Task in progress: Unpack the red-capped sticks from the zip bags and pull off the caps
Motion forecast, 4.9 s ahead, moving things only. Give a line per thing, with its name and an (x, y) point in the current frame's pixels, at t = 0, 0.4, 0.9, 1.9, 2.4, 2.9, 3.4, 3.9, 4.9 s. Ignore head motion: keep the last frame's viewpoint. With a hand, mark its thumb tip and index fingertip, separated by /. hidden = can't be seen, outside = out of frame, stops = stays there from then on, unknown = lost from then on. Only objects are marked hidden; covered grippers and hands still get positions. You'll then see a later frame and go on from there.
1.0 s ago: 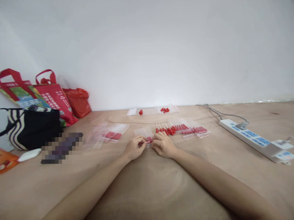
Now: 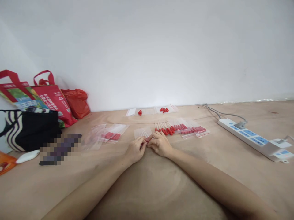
clear zip bag: (144, 135) (143, 139) (146, 147) (146, 145) stops
bunch of red-capped sticks: hidden hidden hidden hidden hidden (150, 143) (154, 144) (167, 127) (164, 129)
left hand: (146, 143)/(147, 147) (141, 139)/(142, 141) (146, 154)/(149, 141) (147, 147)/(148, 142) stops
right hand: (150, 145)/(148, 147) (149, 148)/(148, 150) (156, 144)/(156, 146) (151, 152)/(155, 143) (150, 150)/(151, 144) (153, 149)/(154, 144) (158, 149)/(159, 144) (172, 124)/(172, 122) (162, 136)/(162, 135)

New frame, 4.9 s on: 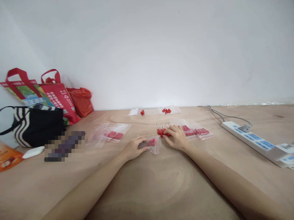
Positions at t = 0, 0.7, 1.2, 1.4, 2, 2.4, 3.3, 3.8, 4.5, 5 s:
clear zip bag: (149, 144) (149, 147) (148, 147) (148, 148) (149, 147) (149, 147) (150, 147) (147, 149) (99, 133) (102, 143)
bunch of red-capped sticks: (148, 144) (149, 147) (154, 146) (157, 147) (176, 119) (169, 127) (168, 129) hidden hidden hidden
left hand: (149, 148)/(149, 142) (149, 149)/(151, 144) (148, 153)/(152, 142) (148, 155)/(152, 141) (148, 153)/(151, 142) (148, 153)/(151, 143) (149, 147)/(150, 140) (148, 141)/(145, 141) (103, 134)/(101, 129) (117, 137)/(120, 138)
right hand: (164, 137)/(164, 136) (154, 151)/(155, 146) (160, 151)/(157, 148) (163, 151)/(158, 148) (181, 120)/(181, 119) (168, 128)/(167, 126) (166, 134)/(166, 128) (168, 135)/(164, 133) stops

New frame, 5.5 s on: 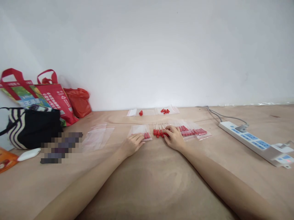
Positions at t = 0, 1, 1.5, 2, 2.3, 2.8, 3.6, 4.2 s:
clear zip bag: (145, 133) (147, 131) (147, 135) (147, 136) (147, 136) (147, 135) (147, 141) (153, 147)
clear zip bag: (136, 132) (140, 132) (143, 130) stops
left hand: (143, 142)/(143, 138) (138, 141)/(141, 141) (150, 143)/(149, 145) (149, 142)/(150, 145) (149, 143)/(149, 145) (150, 142)/(151, 143) (144, 139)/(147, 136) (153, 153)/(152, 140)
right hand: (165, 136)/(162, 133) (159, 142)/(156, 139) (155, 142)/(153, 142) (155, 142)/(155, 144) (155, 143)/(153, 145) (155, 142)/(151, 144) (157, 148)/(155, 151) (163, 145)/(160, 142)

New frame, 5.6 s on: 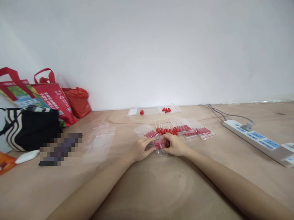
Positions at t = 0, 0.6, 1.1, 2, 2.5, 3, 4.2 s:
clear zip bag: (155, 145) (155, 144) (144, 145) (149, 147) (157, 150) (158, 147) (142, 139)
bunch of red-capped sticks: (155, 144) (159, 140) (172, 131) (173, 128) hidden hidden hidden
red-capped stick: hidden hidden (142, 144) (147, 143) (155, 145) (164, 135) (170, 129)
left hand: (156, 149)/(157, 141) (153, 148)/(153, 140) (142, 149)/(142, 142) (146, 153)/(149, 139) (153, 149)/(158, 140) (150, 147)/(156, 138) (134, 132)/(132, 132)
right hand: (164, 150)/(163, 145) (165, 142)/(164, 138) (181, 127)/(180, 126) (173, 131)/(171, 126) (164, 147)/(163, 144) (172, 132)/(173, 132) (169, 133)/(167, 130)

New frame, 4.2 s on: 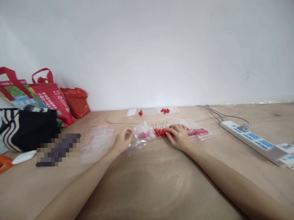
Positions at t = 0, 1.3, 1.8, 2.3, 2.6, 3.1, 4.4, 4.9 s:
clear zip bag: (140, 139) (102, 141) stops
clear zip bag: (144, 132) (149, 135) (149, 135) (149, 136) (149, 136) (148, 135) (149, 153) (151, 150)
left hand: (133, 133)/(131, 133) (151, 144)/(151, 145) (151, 144)/(150, 145) (151, 144)/(150, 144) (151, 142)/(152, 141) (151, 142)/(152, 144) (152, 163)/(154, 145) (150, 155)/(152, 144)
right hand: (167, 134)/(165, 131) (156, 143)/(157, 144) (155, 143)/(154, 144) (155, 143)/(154, 144) (155, 142)/(153, 144) (154, 141)/(153, 144) (160, 147)/(157, 147) (157, 158)/(155, 142)

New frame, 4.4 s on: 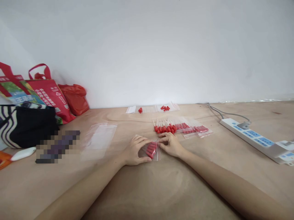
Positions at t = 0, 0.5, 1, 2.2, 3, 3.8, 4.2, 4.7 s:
clear zip bag: (148, 150) (150, 147) (148, 147) (145, 144) (147, 145) stops
bunch of red-capped sticks: hidden hidden (150, 146) (154, 139) (154, 124) (152, 128) hidden hidden
bunch of red-capped sticks: hidden hidden hidden (146, 145) (149, 145) (149, 145) (149, 146) (154, 146)
left hand: (151, 160)/(153, 143) (149, 152)/(151, 141) (150, 150)/(151, 144) (144, 145)/(145, 142) (147, 158)/(153, 144) (143, 136)/(144, 133) (148, 149)/(153, 143) (150, 150)/(153, 142)
right hand: (159, 145)/(156, 144) (156, 155)/(154, 139) (153, 154)/(154, 143) (159, 140)/(157, 137) (155, 123)/(152, 123) (157, 131)/(156, 131) (158, 152)/(159, 148) (160, 151)/(161, 148)

